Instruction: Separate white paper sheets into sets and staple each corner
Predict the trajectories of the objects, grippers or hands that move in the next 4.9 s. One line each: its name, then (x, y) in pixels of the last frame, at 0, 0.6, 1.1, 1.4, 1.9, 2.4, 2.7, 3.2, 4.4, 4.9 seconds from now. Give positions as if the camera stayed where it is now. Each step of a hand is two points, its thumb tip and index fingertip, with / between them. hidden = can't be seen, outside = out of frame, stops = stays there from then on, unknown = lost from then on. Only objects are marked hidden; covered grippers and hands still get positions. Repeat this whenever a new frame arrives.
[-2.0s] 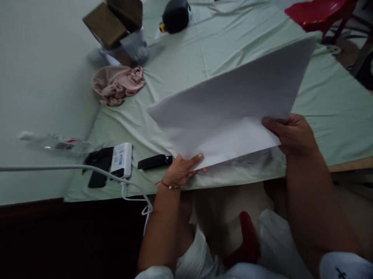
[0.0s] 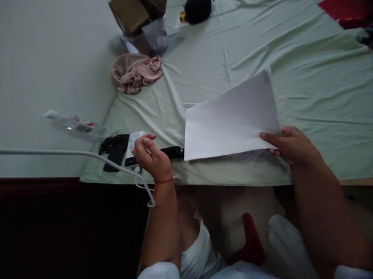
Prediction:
stack of white paper sheets: (232, 122) (224, 125) (223, 128) (237, 114) (252, 115) (251, 123) (260, 116) (262, 112) (264, 105) (264, 107)
left hand: (143, 140)/(153, 136) (166, 138)/(166, 134) (172, 142)/(170, 136) (179, 136)/(175, 130) (196, 129)/(192, 121) (215, 131)/(209, 132) (219, 133)/(211, 138) (215, 131)/(210, 138) (207, 128)/(211, 133) (213, 131)/(207, 139)
right hand: (257, 136)/(265, 140) (245, 135)/(252, 141) (248, 133)/(247, 134) (267, 125)/(270, 123) (289, 125)/(293, 120) (294, 124)/(298, 126) (303, 118)/(308, 120) (300, 113)/(305, 118) (301, 114)/(305, 117) (299, 112)/(301, 116)

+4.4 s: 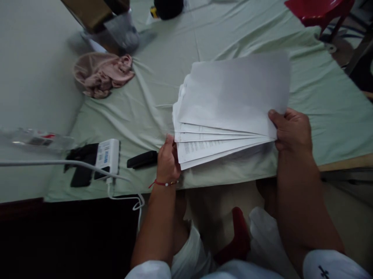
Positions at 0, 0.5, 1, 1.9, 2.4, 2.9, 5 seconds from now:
stack of white paper sheets: (230, 105) (230, 106) (230, 107) (226, 114) (218, 119) (195, 75) (223, 134)
left hand: (175, 132)/(183, 136) (183, 134)/(180, 142) (182, 135)/(180, 142) (182, 134)/(183, 138) (181, 134)/(175, 131) (162, 142)/(142, 123) (186, 151)/(181, 150)
right hand: (266, 110)/(270, 113) (263, 109)/(267, 112) (262, 110)/(266, 114) (263, 108)/(267, 114) (260, 120)/(261, 118) (267, 119)/(270, 107) unknown

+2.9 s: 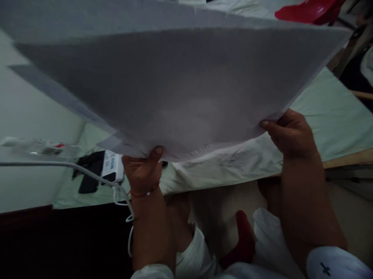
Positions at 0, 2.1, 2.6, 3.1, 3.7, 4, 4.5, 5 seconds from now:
stack of white paper sheets: (192, 87) (222, 138) (224, 136) (217, 118) (218, 116) (211, 120) (213, 118) (202, 123)
left hand: (165, 147)/(146, 130) (187, 155)/(182, 154) (188, 156)/(187, 149) unknown

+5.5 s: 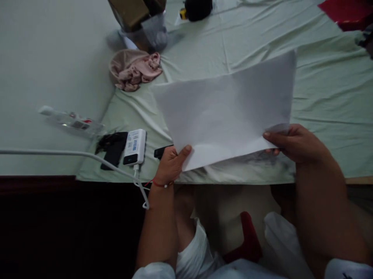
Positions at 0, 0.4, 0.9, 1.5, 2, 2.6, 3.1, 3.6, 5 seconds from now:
stack of white paper sheets: (227, 114) (235, 107) (229, 119) (227, 116) (233, 118) (263, 102) (257, 117) (267, 107) (261, 105)
left hand: (191, 145)/(191, 147) (160, 136)/(161, 139) (169, 138)/(171, 135) (174, 141)/(172, 131) (173, 138)/(170, 133) (201, 131)/(199, 127) (217, 129)/(212, 136) (221, 132)/(212, 140) (213, 130)/(209, 139)
right hand: (262, 138)/(269, 142) (259, 134)/(273, 135) (250, 136)/(259, 138) (247, 135)/(256, 138) (261, 128)/(263, 132) (293, 121)/(301, 121) (298, 115)/(303, 123) (305, 113)/(315, 124) (299, 112)/(307, 120)

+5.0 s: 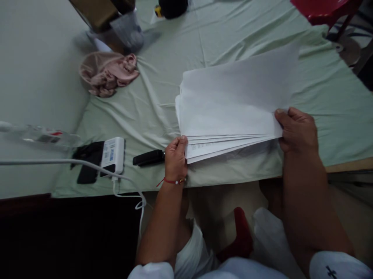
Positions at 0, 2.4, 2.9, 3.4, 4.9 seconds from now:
stack of white paper sheets: (233, 105) (232, 134) (233, 132) (230, 122) (212, 125)
left hand: (188, 133)/(187, 142) (189, 151)/(191, 143) (191, 150)/(191, 146) (190, 149)/(186, 141) (185, 148)/(182, 140)
right hand: (270, 109)/(278, 117) (256, 133)/(264, 123) (254, 133)/(260, 124) (256, 131)/(264, 119) (250, 126)/(256, 136)

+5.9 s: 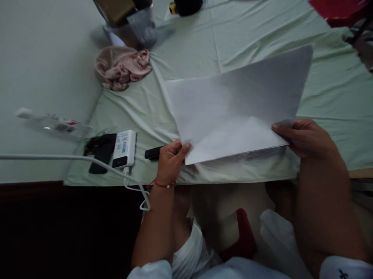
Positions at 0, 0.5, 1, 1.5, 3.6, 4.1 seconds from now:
stack of white paper sheets: (234, 112) (236, 113) (246, 107) (227, 120) stops
left hand: (191, 144)/(192, 149) (192, 144)/(190, 145) (154, 137)/(168, 143) (153, 139)/(151, 134) (220, 143)/(223, 144) (222, 144)/(223, 145)
right hand: (270, 128)/(275, 130) (274, 132)/(275, 130) (274, 127)/(280, 125) (253, 132)/(257, 134) (254, 121)/(254, 125) (256, 123)/(260, 129)

